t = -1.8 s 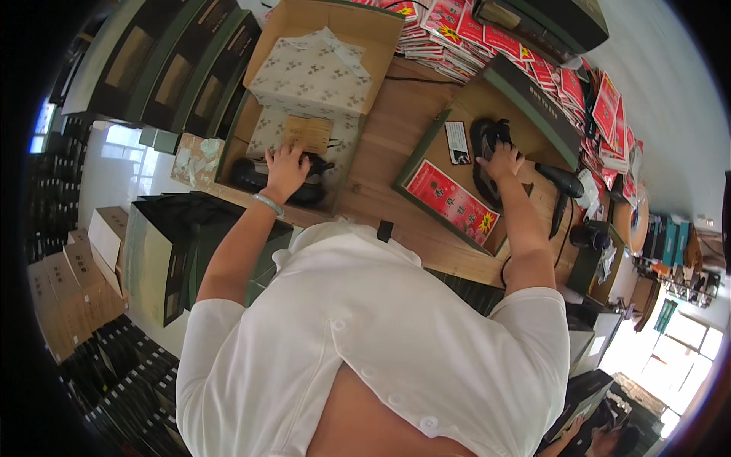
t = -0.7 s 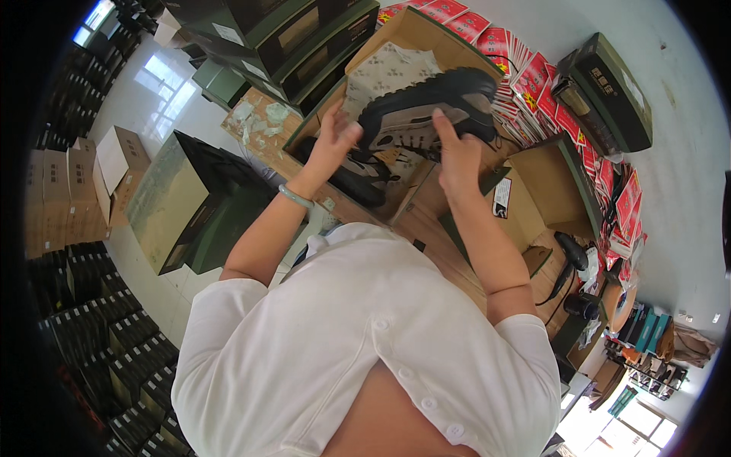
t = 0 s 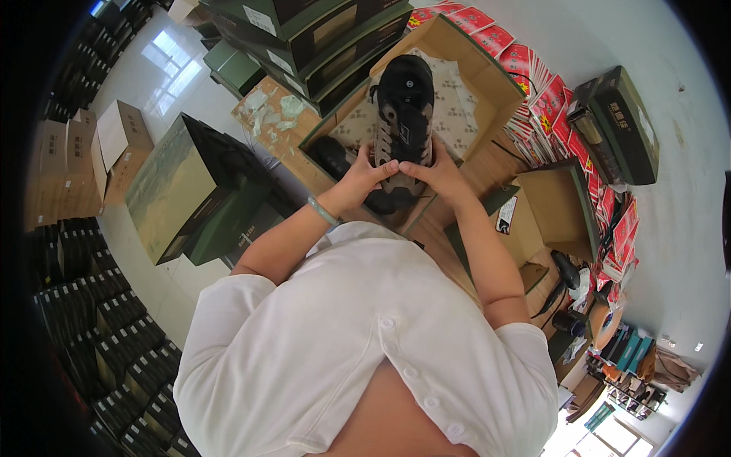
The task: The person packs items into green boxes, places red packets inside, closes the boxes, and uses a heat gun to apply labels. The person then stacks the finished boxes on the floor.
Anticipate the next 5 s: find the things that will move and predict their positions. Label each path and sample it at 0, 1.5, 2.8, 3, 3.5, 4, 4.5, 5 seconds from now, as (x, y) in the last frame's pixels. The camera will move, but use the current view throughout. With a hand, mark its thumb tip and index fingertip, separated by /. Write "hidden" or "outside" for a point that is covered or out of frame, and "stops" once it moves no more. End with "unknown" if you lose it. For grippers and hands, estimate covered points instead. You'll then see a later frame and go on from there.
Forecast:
black and grey sneaker: (403, 123) (389, 135) stops
red packet: (500, 259) (500, 259) (500, 259) (500, 259) (500, 259) (474, 255) (487, 170) (397, 163)
small white card: (506, 215) (511, 205) (505, 214) (499, 203) (414, 207) (414, 207) (414, 207) hidden
left hand: (396, 160)/(380, 144) (372, 167)/(376, 145) stops
right hand: (403, 163)/(422, 130) (500, 207)/(514, 210) (497, 214)/(503, 220) (489, 210)/(500, 206) (449, 223)/(479, 214) (477, 267)/(491, 253) (493, 179)/(507, 162) (430, 157)/(440, 145)

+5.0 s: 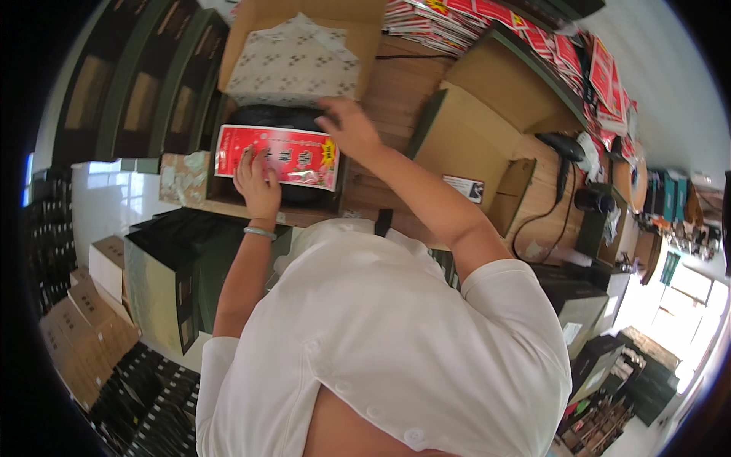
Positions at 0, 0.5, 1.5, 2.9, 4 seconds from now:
red packet: (278, 158) (288, 153) (282, 152) (245, 164) (245, 164)
patterned white tissue paper: (295, 62) (295, 62) (295, 62) (263, 145) (300, 142)
left hand: (268, 168)/(261, 150) (262, 163)/(261, 148) (258, 168)/(251, 152) (206, 128)/(246, 116) (289, 122)/(267, 95)
right hand: (325, 120)/(327, 102) (463, 206)/(469, 176) (555, 138)/(562, 137) (319, 210)/(307, 198) (316, 220)/(306, 214)

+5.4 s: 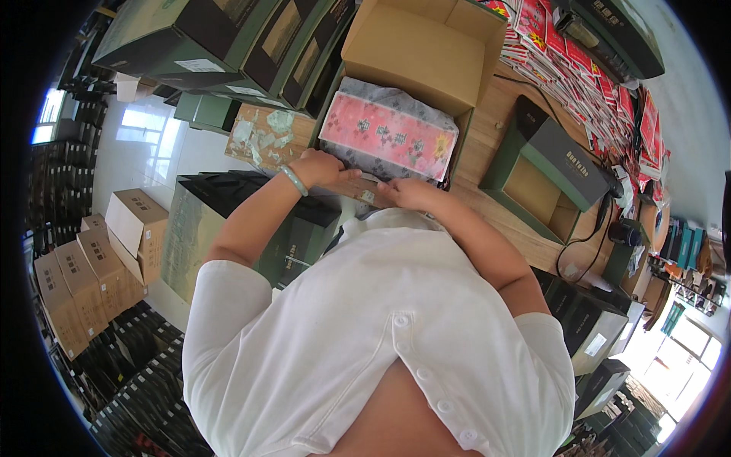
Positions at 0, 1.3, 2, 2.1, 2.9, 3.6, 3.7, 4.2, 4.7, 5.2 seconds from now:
green shoe box: (405, 101) (416, 87) (404, 111) (404, 111) (342, 56) (365, 73) stops
green shoe box with white labels: (544, 171) (544, 171) (544, 171) (544, 171) (544, 171) (543, 176) (552, 181) (538, 188) (528, 152) (512, 115)
left hand: (357, 177)/(335, 174) (298, 152)/(310, 147) (338, 132)/(331, 125) (337, 131)/(331, 124) (331, 157)/(337, 162) (479, 171)/(471, 177) (486, 170)/(478, 176) (507, 168)/(487, 153) (453, 132)/(435, 131) (523, 130)/(515, 65)
right hand: (377, 187)/(389, 195) (480, 92)/(480, 86) (458, 158)/(468, 154) (458, 159)/(468, 155) (305, 141)/(304, 104) (567, 191)/(558, 184) (565, 213)/(558, 203) (557, 258)/(550, 258) (584, 230)/(571, 217) (589, 206)/(587, 204)

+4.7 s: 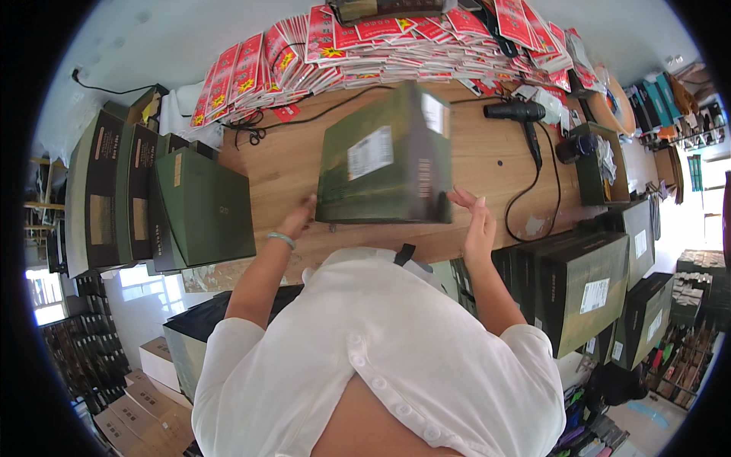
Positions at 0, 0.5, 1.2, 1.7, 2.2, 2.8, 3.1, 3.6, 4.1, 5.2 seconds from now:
green shoe box with white labels: (386, 158) (316, 151) (346, 178) (313, 188) (314, 195) (304, 205) stops
black hair dryer: (517, 112) (517, 112) (517, 112) (516, 113) (480, 121) (396, 188) (400, 176) (402, 181) (420, 187) (413, 205)
left hand: (312, 189)/(311, 193) (318, 165)/(268, 122) (324, 201)/(294, 141) (310, 217)/(297, 162) (321, 225)/(281, 168) (321, 218)/(278, 170) (320, 222)/(275, 173) (316, 222)/(269, 175) (316, 221)/(269, 174) (311, 217)/(266, 168)
right hand: (477, 197)/(462, 191) (503, 155)/(503, 154) (514, 139)/(530, 131) (506, 140)/(506, 141) (494, 154)/(483, 159) (461, 222)/(469, 194) (457, 212)/(461, 186) (446, 218)/(461, 185) (451, 219)/(463, 188) (450, 234)/(467, 197)

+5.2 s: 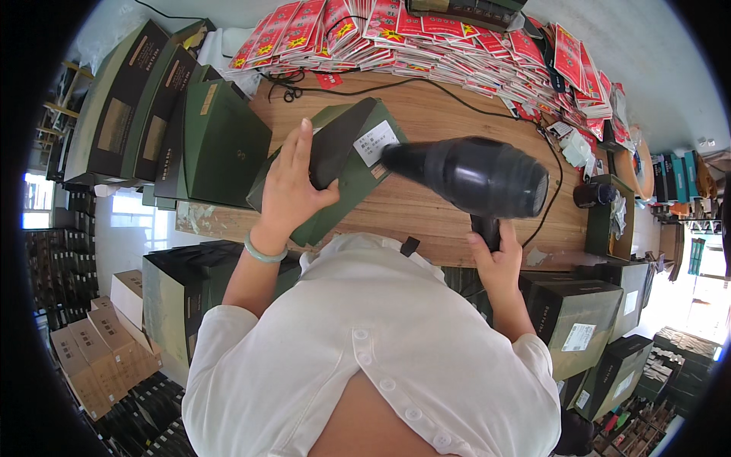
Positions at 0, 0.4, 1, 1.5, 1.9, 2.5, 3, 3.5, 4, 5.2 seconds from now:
black hair dryer: (473, 177) (467, 171) (471, 164) (465, 156) (471, 161) (468, 161) (470, 157) (460, 161) (459, 167) (464, 175)
left hand: (332, 182)/(305, 118) (331, 181)/(305, 117) (331, 181)/(306, 117) (335, 186)/(307, 119) (332, 187)/(300, 122) (333, 187)/(300, 123) (333, 186)/(301, 124) (331, 185)/(297, 121) (328, 182)/(291, 116) (328, 180)/(290, 113)
right hand: (465, 236)/(490, 204) (464, 233)/(488, 204) (456, 223)/(477, 196) (459, 218)/(479, 191) (456, 221)/(481, 188) (456, 220)/(479, 188) (457, 218)/(481, 188) (453, 223)/(476, 190) (446, 229)/(468, 198) (458, 240)/(482, 213)

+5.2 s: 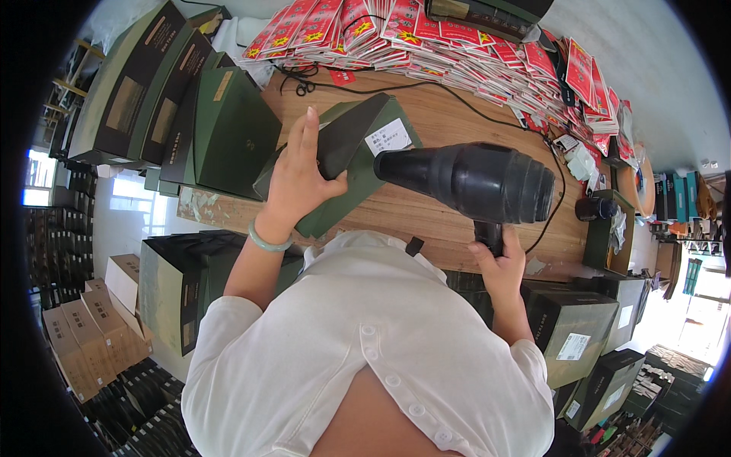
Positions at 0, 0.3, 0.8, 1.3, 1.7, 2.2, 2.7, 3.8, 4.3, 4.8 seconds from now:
black hair dryer: (475, 181) (481, 182) (479, 167) (472, 158) (466, 170) (473, 174) (475, 188) (483, 156) (470, 171) (486, 175)
right hand: (464, 243)/(489, 219) (464, 242)/(489, 214) (460, 228)/(484, 200) (458, 224)/(482, 195) (450, 233)/(475, 201) (458, 235)/(483, 207) (459, 246)/(481, 223) (462, 218)/(487, 187) (454, 236)/(478, 206) (466, 234)/(492, 205)

